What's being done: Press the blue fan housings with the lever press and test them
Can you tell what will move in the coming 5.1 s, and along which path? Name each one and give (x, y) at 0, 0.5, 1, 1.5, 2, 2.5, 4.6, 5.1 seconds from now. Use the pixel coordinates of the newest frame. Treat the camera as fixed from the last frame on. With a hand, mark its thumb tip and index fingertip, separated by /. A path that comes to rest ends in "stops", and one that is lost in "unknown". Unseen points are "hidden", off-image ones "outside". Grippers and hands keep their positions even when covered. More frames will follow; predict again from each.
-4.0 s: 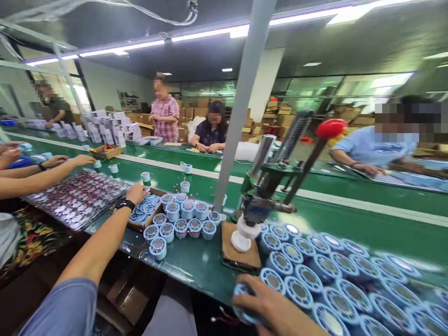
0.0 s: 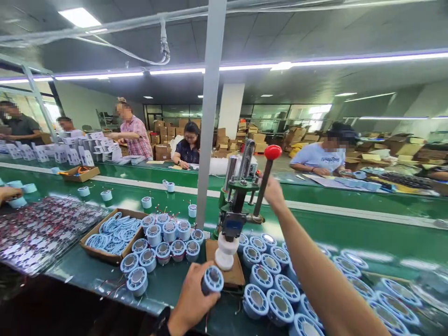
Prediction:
blue fan housing: (212, 281) (167, 274) (166, 268) stops
blue fan housing: hidden hidden (270, 315) (225, 310) (211, 303) (204, 300) (190, 278) (182, 274)
blue slotted ring cover: (214, 278) (167, 271) (166, 265) stops
blue slotted ring cover: hidden hidden hidden (198, 288) (204, 293) (204, 297) (191, 277) (182, 271)
left hand: (212, 295)/(213, 262) (150, 261)/(158, 248) (107, 226)/(104, 223) (192, 305)/(197, 286) (201, 305)/(205, 270) (204, 311)/(204, 276) (197, 287)/(195, 265) (120, 226)/(116, 220)

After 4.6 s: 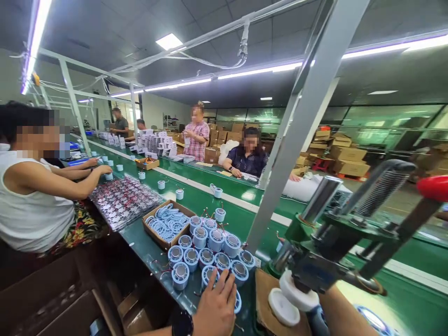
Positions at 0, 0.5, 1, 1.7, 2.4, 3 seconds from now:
blue fan housing: (232, 301) (222, 286) stops
blue slotted ring cover: (233, 299) (222, 283) stops
left hand: (240, 316)/(240, 289) (172, 214)/(170, 208) (173, 209)/(170, 206) outside/(253, 321) outside/(275, 330) outside/(264, 326)

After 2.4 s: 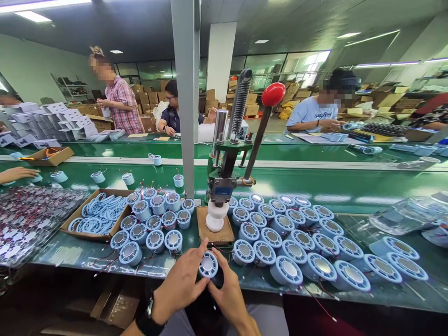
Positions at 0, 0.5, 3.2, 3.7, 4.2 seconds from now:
blue fan housing: (209, 267) (205, 265) (192, 249) (180, 238) (180, 238)
blue fan housing: (178, 180) (178, 180) (178, 180) (210, 193) (280, 222)
blue slotted ring cover: (208, 264) (205, 262) (192, 248) (179, 235) (179, 235)
left hand: (201, 279)/(208, 245) (202, 278)/(205, 246) (197, 257)/(198, 233) (165, 234)/(166, 222) unknown

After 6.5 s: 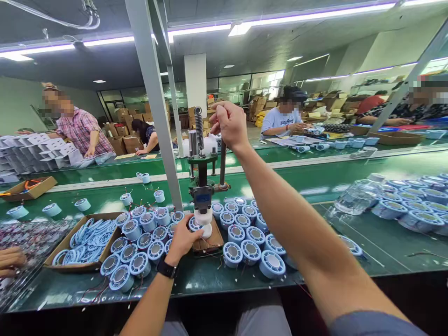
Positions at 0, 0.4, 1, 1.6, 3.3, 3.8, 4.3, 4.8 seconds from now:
blue fan housing: (195, 225) (202, 229) (199, 250) (195, 275) hidden hidden (167, 268) (167, 268)
blue fan housing: (159, 196) (159, 196) (159, 196) (159, 196) hidden hidden (259, 311) (237, 286)
blue slotted ring cover: (195, 223) hidden hidden (195, 273) hidden hidden (166, 266) (166, 266)
press lever with red knob: (223, 152) (226, 155) (244, 184) (225, 150) hidden hidden (225, 148) (225, 148)
left hand: (202, 229)/(198, 215) (210, 231)/(207, 215) (211, 231)/(198, 207) (194, 287)/(196, 260) unknown
right hand: (220, 101)/(211, 107) (229, 111)/(216, 112) (252, 172)/(243, 173) (217, 115)/(214, 120) unknown

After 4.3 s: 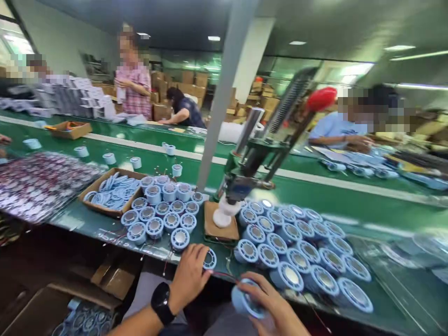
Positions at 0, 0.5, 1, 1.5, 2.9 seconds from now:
blue fan housing: (247, 299) (233, 272) (205, 256) (199, 255) (223, 210)
blue slotted ring cover: (208, 259) (207, 255) (214, 251) (211, 251) (223, 210)
press lever with red knob: (295, 138) (295, 138) (295, 138) (295, 138) (285, 146)
left hand: (207, 267)/(211, 249) (205, 264)/(210, 246) (210, 260)/(210, 232) (212, 259)/(212, 245) (233, 223)/(224, 205)
right hand: (260, 313)/(240, 289) (234, 281)/(232, 280) (213, 265)/(216, 238) (214, 266)/(215, 236) (320, 64)/(292, 82)

